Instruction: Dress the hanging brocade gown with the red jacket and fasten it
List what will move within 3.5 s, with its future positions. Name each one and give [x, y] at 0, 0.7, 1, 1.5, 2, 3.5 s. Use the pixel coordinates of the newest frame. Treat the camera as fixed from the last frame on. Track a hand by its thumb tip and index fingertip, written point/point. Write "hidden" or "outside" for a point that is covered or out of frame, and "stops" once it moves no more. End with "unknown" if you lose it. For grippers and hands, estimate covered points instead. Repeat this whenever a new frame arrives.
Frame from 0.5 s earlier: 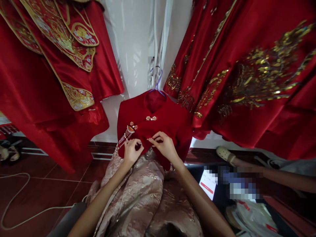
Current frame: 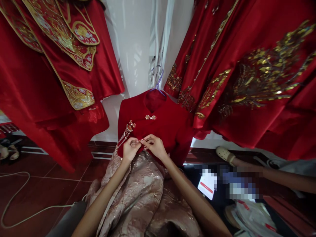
left hand: [141, 144]/[138, 142] [142, 145]/[141, 142] [142, 147]/[139, 142] [142, 145]/[141, 142] [143, 145]/[140, 144] [149, 122]/[151, 117]
right hand: [142, 142]/[144, 141] [145, 141]/[144, 140] [146, 147]/[145, 139] [149, 142]/[147, 138] [146, 145]/[145, 143] [161, 141]/[162, 145]

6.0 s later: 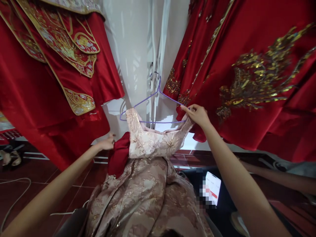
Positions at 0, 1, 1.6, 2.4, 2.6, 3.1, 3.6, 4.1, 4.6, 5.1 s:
red jacket with flower clasps: [119, 153] [119, 157] [119, 157] [119, 157] [119, 157] [119, 157] [119, 157] [116, 156] [114, 142] [126, 121]
pale pink brocade gown: [149, 181] [146, 185] [150, 188] [148, 189] [148, 189] [147, 183] stops
left hand: [118, 132]/[115, 129] [120, 126]/[117, 131] [152, 126]/[151, 128] [165, 130]/[162, 134] [165, 127]/[163, 132] [122, 119]/[122, 124] [129, 109]/[130, 113] [126, 144]/[129, 141] [119, 119]/[119, 120] [133, 93]/[132, 97]
right hand: [183, 106]/[188, 112] [199, 115]/[194, 119] [195, 134]/[191, 138] [184, 107]/[183, 109] [179, 108]/[180, 107] [183, 105]/[184, 108] stops

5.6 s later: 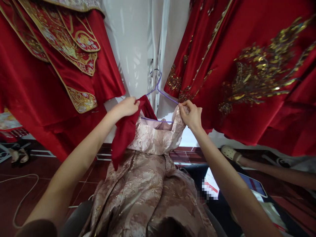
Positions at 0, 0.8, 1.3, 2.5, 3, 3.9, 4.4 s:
red jacket with flower clasps: [126, 128] [126, 128] [125, 127] [153, 109] [154, 110] [155, 111] [151, 126]
pale pink brocade gown: [147, 181] [147, 178] [147, 190] stops
left hand: [141, 99]/[138, 103] [141, 104]/[136, 109] [139, 104]/[134, 108] [139, 107]/[137, 109] [137, 108]/[135, 109] [141, 110]/[139, 110] [155, 106]/[155, 107]
right hand: [180, 105]/[181, 108] [168, 111]/[173, 114] unknown

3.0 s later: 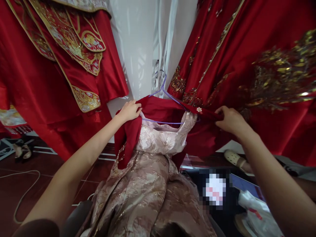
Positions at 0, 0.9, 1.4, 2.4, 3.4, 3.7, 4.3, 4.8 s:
red jacket with flower clasps: [160, 112] [162, 113] [158, 128] [161, 130] [161, 131] [161, 131] [161, 130] [160, 129]
left hand: [142, 110]/[140, 110] [146, 111]/[144, 112] [162, 108]/[161, 109] [160, 128]/[160, 126] [164, 128]/[164, 128] [164, 127]/[163, 129] [163, 132]/[166, 126] [143, 147]/[151, 137]
right hand: [217, 122]/[216, 114] [165, 112]/[168, 111] [163, 122]/[163, 121] [165, 126]/[167, 123] [167, 126]/[167, 120] [167, 127]/[167, 120] [165, 134]/[170, 124] [175, 139]/[173, 137]

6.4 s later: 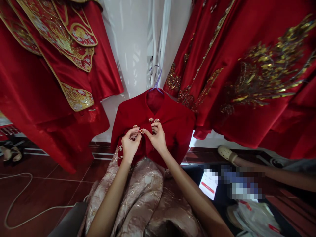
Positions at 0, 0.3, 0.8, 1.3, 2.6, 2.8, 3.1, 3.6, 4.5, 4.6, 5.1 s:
left hand: [141, 135]/[139, 129] [140, 134]/[139, 129] [140, 132]/[139, 130] [141, 140]/[134, 133] [140, 152]/[141, 149] [141, 152]/[142, 149] [142, 150]/[142, 148] [136, 148]/[138, 146] [141, 151]/[140, 149] [142, 151]/[140, 149] [145, 150]/[141, 147]
right hand: [145, 130]/[152, 127] [145, 130]/[150, 128] [145, 129]/[149, 129] [148, 143]/[150, 138] [148, 149]/[151, 147] [144, 149]/[147, 148] [144, 147]/[145, 147] [146, 150]/[146, 148] stops

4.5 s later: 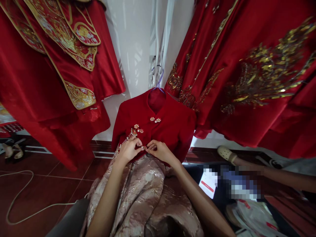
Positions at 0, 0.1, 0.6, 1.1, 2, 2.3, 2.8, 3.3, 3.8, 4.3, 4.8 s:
left hand: [142, 149]/[142, 147] [143, 149]/[142, 147] [146, 148]/[142, 146] [140, 130]/[140, 130] [140, 131]/[139, 129] [139, 125]/[142, 129] [158, 124]/[157, 121] [158, 122]/[159, 122] [158, 119]/[156, 118] [156, 122]/[158, 120] [153, 117]/[156, 117]
right hand: [146, 151]/[147, 148] [146, 150]/[146, 148] [147, 149]/[147, 148] [152, 152]/[152, 151] [150, 153]/[151, 151] [153, 156]/[153, 153] [168, 162]/[168, 159] [167, 158]/[163, 154] [163, 137]/[161, 136] [164, 120]/[164, 121] [163, 103]/[163, 100]

